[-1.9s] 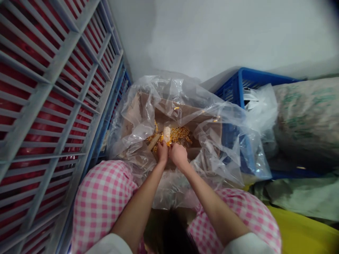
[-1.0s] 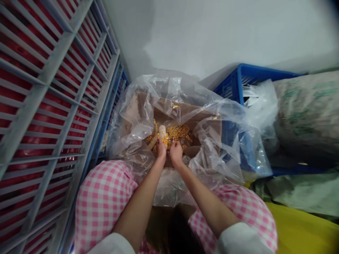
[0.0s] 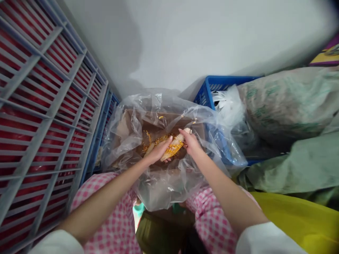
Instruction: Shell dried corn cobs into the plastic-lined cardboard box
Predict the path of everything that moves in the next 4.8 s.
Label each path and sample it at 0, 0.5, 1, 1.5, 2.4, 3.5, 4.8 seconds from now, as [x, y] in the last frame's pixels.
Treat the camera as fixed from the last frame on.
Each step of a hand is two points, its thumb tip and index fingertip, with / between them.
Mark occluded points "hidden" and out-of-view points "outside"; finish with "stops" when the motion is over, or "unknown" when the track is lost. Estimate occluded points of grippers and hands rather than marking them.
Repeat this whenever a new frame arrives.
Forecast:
partly shelled corn cob: [175, 145] [181, 138] [181, 139] [181, 137] [179, 144] [177, 139] [179, 145]
small screwdriver: [190, 132] [196, 126] [198, 126] [198, 123] [190, 130] [185, 127] [190, 127]
left hand: [175, 140]/[176, 146] [173, 130]/[179, 139] [177, 134]/[181, 139] [178, 130]/[178, 131] [173, 138]/[179, 145] [178, 134]/[175, 135] [176, 136]/[181, 145]
right hand: [180, 129]/[183, 133] [186, 123]/[188, 125] [190, 123]/[190, 125] [188, 119]/[189, 122] [182, 127]/[183, 130] [178, 123]/[180, 129] [182, 126]/[181, 130]

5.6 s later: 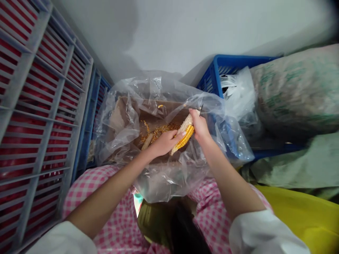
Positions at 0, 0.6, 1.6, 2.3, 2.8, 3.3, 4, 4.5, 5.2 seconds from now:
partly shelled corn cob: [185, 132] [188, 137] [185, 134] [179, 134] [180, 139] [180, 136] [183, 135] [184, 132] [181, 132]
small screwdriver: [200, 113] [197, 115] [199, 110] [186, 114] [186, 117] [191, 112] [194, 113] [198, 109] [189, 114]
left hand: [185, 133]/[182, 143] [183, 138]/[182, 148] [177, 128]/[182, 137] [178, 127]/[178, 135] [177, 130]/[179, 139] [172, 123]/[179, 138] [180, 131]/[183, 142] [172, 124]/[172, 125] [179, 131]/[177, 137]
right hand: [190, 110]/[188, 115] [187, 114]/[186, 118] [188, 109]/[185, 113] [177, 112]/[178, 119] [177, 117]/[178, 122] [182, 113]/[181, 115] [184, 112]/[182, 115] [188, 108]/[186, 111] [179, 113]/[181, 118]

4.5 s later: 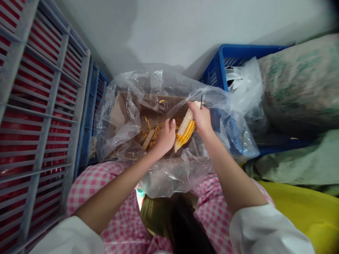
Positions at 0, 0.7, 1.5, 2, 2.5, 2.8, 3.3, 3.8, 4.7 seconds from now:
partly shelled corn cob: [186, 128] [183, 128] [182, 131] [181, 132] [187, 124] [186, 124] [186, 128] [183, 127] [177, 119]
small screwdriver: [201, 104] [192, 109] [191, 109] [189, 110] [201, 103] [198, 104] [195, 106] [199, 104] [189, 109]
left hand: [174, 119]/[174, 121] [181, 126]/[179, 133] [174, 124]/[179, 135] [177, 124]/[179, 133] [189, 132]/[181, 134] [184, 130]/[182, 136] [182, 131]/[183, 139] [170, 122]/[176, 126] [177, 121]/[172, 125]
right hand: [191, 103]/[189, 106] [181, 108]/[183, 114] [181, 110]/[183, 114] [179, 110]/[181, 115] [192, 102]/[190, 105] [188, 103]/[187, 107] [185, 107]/[186, 112] [189, 104]/[188, 107] [178, 104]/[178, 115]

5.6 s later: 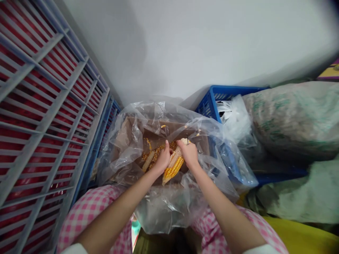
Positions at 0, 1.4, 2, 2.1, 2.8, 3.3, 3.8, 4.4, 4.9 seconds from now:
partly shelled corn cob: [174, 164] [174, 163] [176, 161] [177, 160] [182, 155] [181, 156] [181, 156] [179, 164] [183, 168]
small screwdriver: [188, 141] [183, 143] [188, 140] [190, 139] [191, 135] [190, 135] [193, 133] [188, 142] [192, 155]
strip of yellow corn kernels: hidden hidden hidden hidden hidden hidden [175, 144] [176, 141] [179, 139]
left hand: [167, 141]/[175, 156] [172, 150]/[174, 159] [166, 140]/[176, 153] [171, 141]/[176, 152] [181, 152]/[177, 152] [180, 150]/[177, 151] [177, 137]/[179, 144] [180, 134]/[182, 143] [185, 131]/[187, 140]
right hand: [178, 141]/[179, 147] [177, 145]/[177, 150] [179, 141]/[181, 147] [181, 139]/[182, 145] [183, 135]/[185, 142] [182, 135]/[186, 142] [183, 134]/[185, 141] [181, 140]/[182, 147] [185, 152]/[188, 157]

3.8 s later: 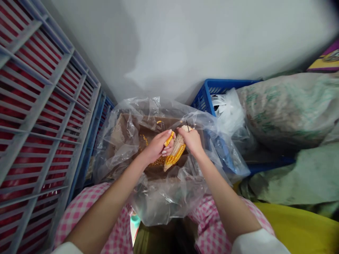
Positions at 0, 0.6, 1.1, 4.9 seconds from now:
partly shelled corn cob: [176, 150] [175, 158] [179, 162] [147, 165]
small screwdriver: [188, 128] [183, 136] [187, 149] [150, 148]
left hand: [172, 131]/[174, 138] [174, 128]/[176, 137] [179, 125]/[181, 134] unknown
right hand: [178, 129]/[180, 135] [176, 135]/[177, 142] [180, 146]/[183, 151] [138, 152]/[152, 154]

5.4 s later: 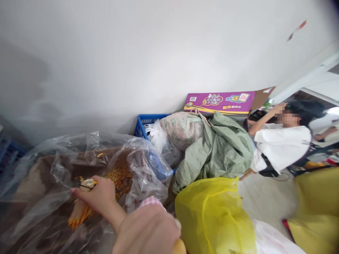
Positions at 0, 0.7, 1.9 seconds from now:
partly shelled corn cob: [93, 199] [105, 192] [119, 168]
small screwdriver: [100, 178] [116, 171] [131, 152]
strip of yellow corn kernels: hidden [96, 171] [119, 177]

